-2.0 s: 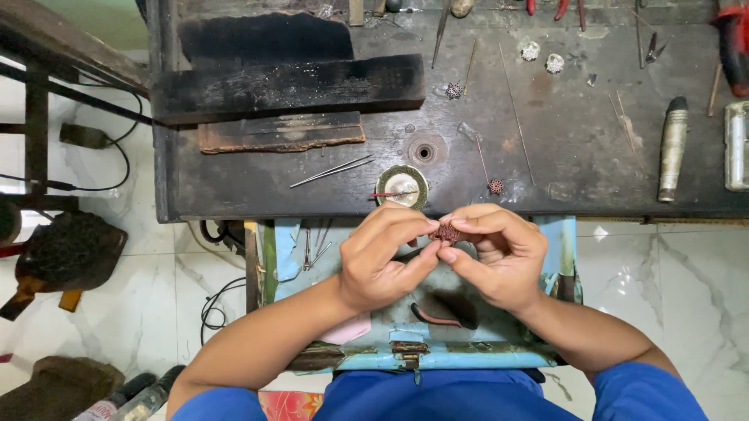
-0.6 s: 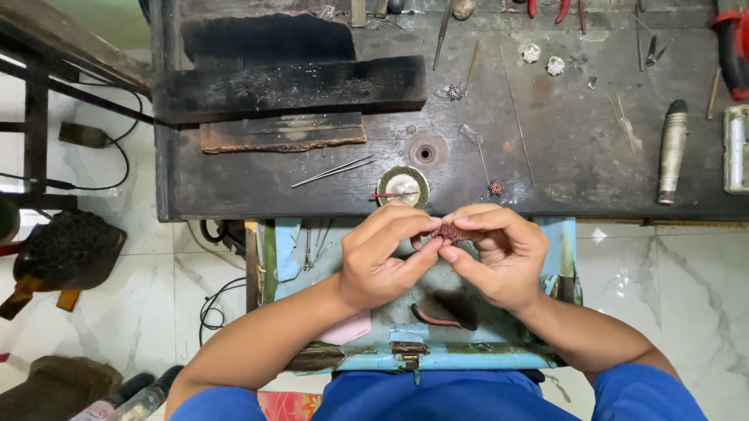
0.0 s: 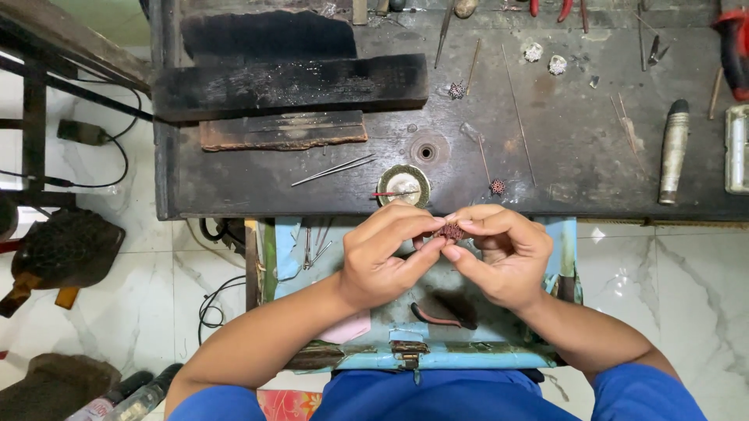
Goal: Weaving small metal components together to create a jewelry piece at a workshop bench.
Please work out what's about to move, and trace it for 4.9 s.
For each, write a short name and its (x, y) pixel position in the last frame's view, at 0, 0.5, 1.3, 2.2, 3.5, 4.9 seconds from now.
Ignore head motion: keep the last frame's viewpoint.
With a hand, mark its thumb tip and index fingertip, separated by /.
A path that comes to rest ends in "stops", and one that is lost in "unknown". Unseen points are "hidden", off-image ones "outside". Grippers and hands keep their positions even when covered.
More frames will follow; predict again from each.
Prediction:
left hand: (447, 232)/(442, 227) (445, 233)/(443, 225) (438, 232)/(437, 216) (439, 227)/(445, 212) (443, 231)/(447, 216) (440, 229)/(447, 209)
right hand: (444, 248)/(461, 228) (444, 248)/(462, 228) (441, 248)/(464, 223) (455, 233)/(471, 212) (451, 238)/(465, 232) (453, 234)/(467, 210)

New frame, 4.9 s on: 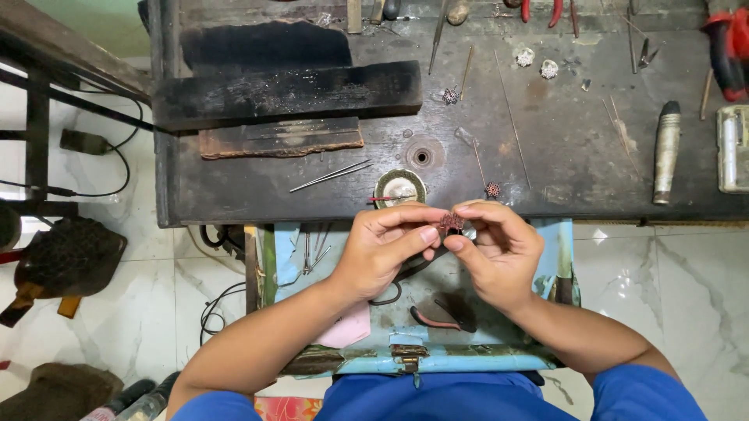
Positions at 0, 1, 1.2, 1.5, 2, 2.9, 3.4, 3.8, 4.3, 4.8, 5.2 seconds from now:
small copper filigree jewelry piece: (451, 222) (482, 228) (482, 228) (481, 218) (467, 210) (491, 190) (480, 191) (474, 190) (466, 187) (463, 187) (459, 189)
left hand: (436, 233)/(443, 213) (413, 230)/(395, 162) (414, 225)/(402, 163) (422, 226)/(404, 161) (417, 226)/(401, 162) (386, 209)/(384, 202) (381, 201)/(381, 204) (380, 205)/(379, 208) (382, 208)/(380, 214) stops
right hand: (449, 238)/(462, 214) (493, 237)/(496, 200) (493, 238)/(494, 203) (475, 234)/(484, 205) (461, 221)/(474, 197) (485, 202)/(506, 183) (475, 203)/(495, 184) (468, 202)/(485, 181) (463, 200)/(481, 170) (461, 199)/(472, 175) (458, 201)/(472, 179)

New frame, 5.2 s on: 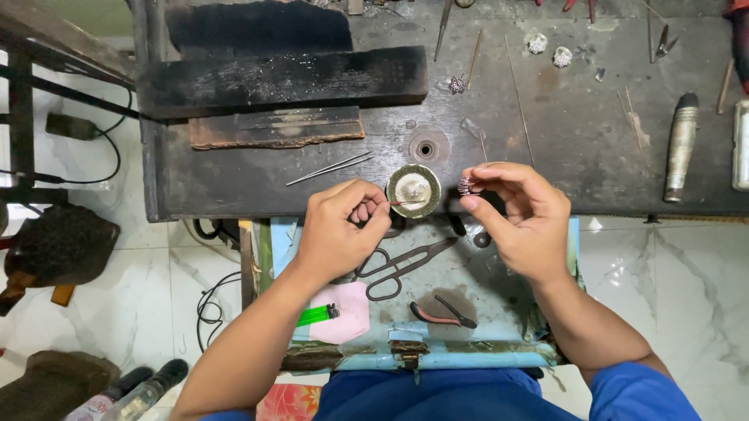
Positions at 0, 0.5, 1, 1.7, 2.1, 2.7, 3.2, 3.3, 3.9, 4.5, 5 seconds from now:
small copper filigree jewelry piece: (465, 186) (464, 186) (472, 134) (398, 155) (464, 206) (446, 221) stops
thin red-handled applicator: (399, 202) (399, 206) (404, 196) (392, 201) (384, 204) (398, 217) stops
left hand: (384, 206)/(381, 213) (383, 207)/(380, 213) (380, 193)/(383, 200) (361, 193)/(361, 206) (366, 205)/(367, 211) (380, 217)/(377, 223) stops
right hand: (463, 198)/(478, 175) (462, 199)/(475, 173) (460, 152)/(478, 120) (398, 176)/(394, 138) (460, 221)/(471, 189) (445, 230)/(448, 203) stops

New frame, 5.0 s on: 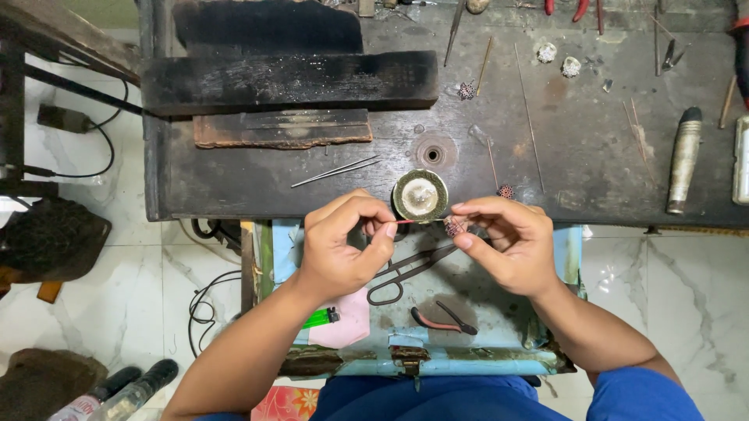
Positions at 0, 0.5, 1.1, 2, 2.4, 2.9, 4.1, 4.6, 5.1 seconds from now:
small copper filigree jewelry piece: (456, 226) (455, 221) (455, 219) (454, 219) (455, 219) (454, 219) (485, 194) (476, 200) (459, 216)
thin red-handled applicator: (412, 221) (413, 222) (416, 225) (414, 224) (414, 224) (415, 225) (407, 203) (408, 206) (415, 218)
left hand: (395, 220)/(392, 224) (395, 221)/(392, 225) (397, 223)/(394, 227) (395, 224)/(393, 228) (395, 224)/(393, 228) (396, 224)/(393, 228) (391, 206)/(387, 212) (390, 208)/(388, 215) (395, 219)/(395, 221)
right hand: (455, 236)/(459, 211) (450, 233)/(461, 216) (449, 230)/(462, 217) (452, 232)/(462, 218) (450, 231)/(463, 219) (451, 231)/(463, 219) (481, 206)/(502, 166) (469, 214)/(493, 168) (454, 228)/(472, 176)

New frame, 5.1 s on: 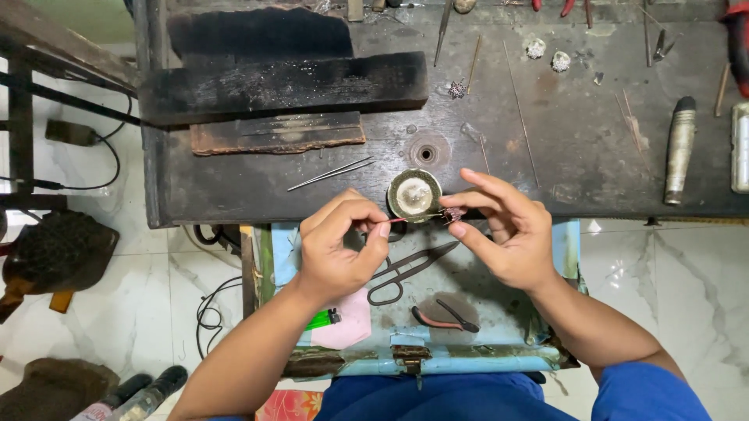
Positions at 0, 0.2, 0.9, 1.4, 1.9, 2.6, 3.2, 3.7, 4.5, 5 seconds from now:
thin red-handled applicator: (406, 218) (408, 219) (409, 219) (409, 220) (409, 220) (411, 221) (411, 222) (412, 223) (396, 212) (387, 207)
left hand: (387, 219)/(386, 221) (390, 221)/(387, 223) (393, 221)/(391, 221) (392, 221)/(390, 221) (392, 220)/(390, 222) (392, 221)/(390, 223) (392, 221)/(392, 223) (393, 223)/(393, 223) (380, 211)/(382, 215) (385, 231)/(376, 200)

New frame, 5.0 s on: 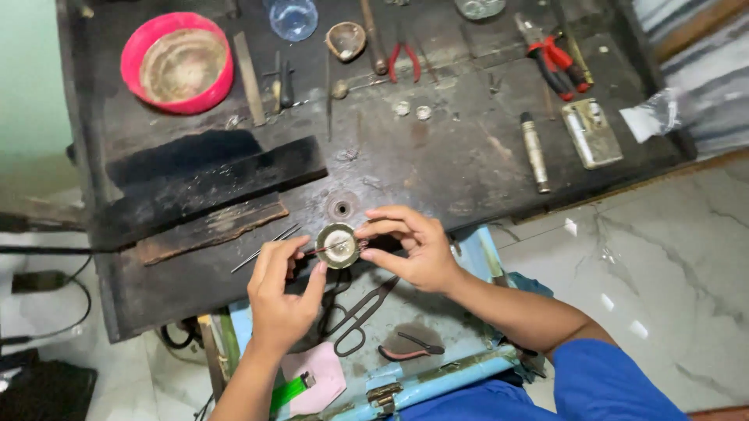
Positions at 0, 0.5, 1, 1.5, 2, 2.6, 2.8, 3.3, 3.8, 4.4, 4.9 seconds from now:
small copper filigree jewelry piece: (363, 244) (374, 241) (406, 229) (406, 220) (301, 199) (297, 197) (299, 183) (286, 131) (293, 145) (291, 146) (253, 135)
thin red-handled applicator: (326, 248) hidden hidden hidden hidden (346, 227) stops
left hand: (319, 262)/(308, 239) (373, 257)/(369, 224) (399, 242)/(405, 220) (401, 231)/(405, 210) (301, 205)/(293, 191) (296, 203)/(291, 186) (301, 190)/(293, 176) (287, 140)/(274, 128) (294, 153)/(287, 142) (291, 156)/(288, 141) (254, 144)/(248, 135)
right hand: (363, 256)/(368, 216) (381, 257)/(391, 210) (405, 243)/(420, 198) (420, 243)/(432, 180) (468, 183)/(481, 156) (438, 198)/(440, 180) (446, 198)/(446, 184) (442, 195)/(455, 182) (432, 187)/(432, 177) (425, 192)/(425, 180) (420, 195)/(420, 184)

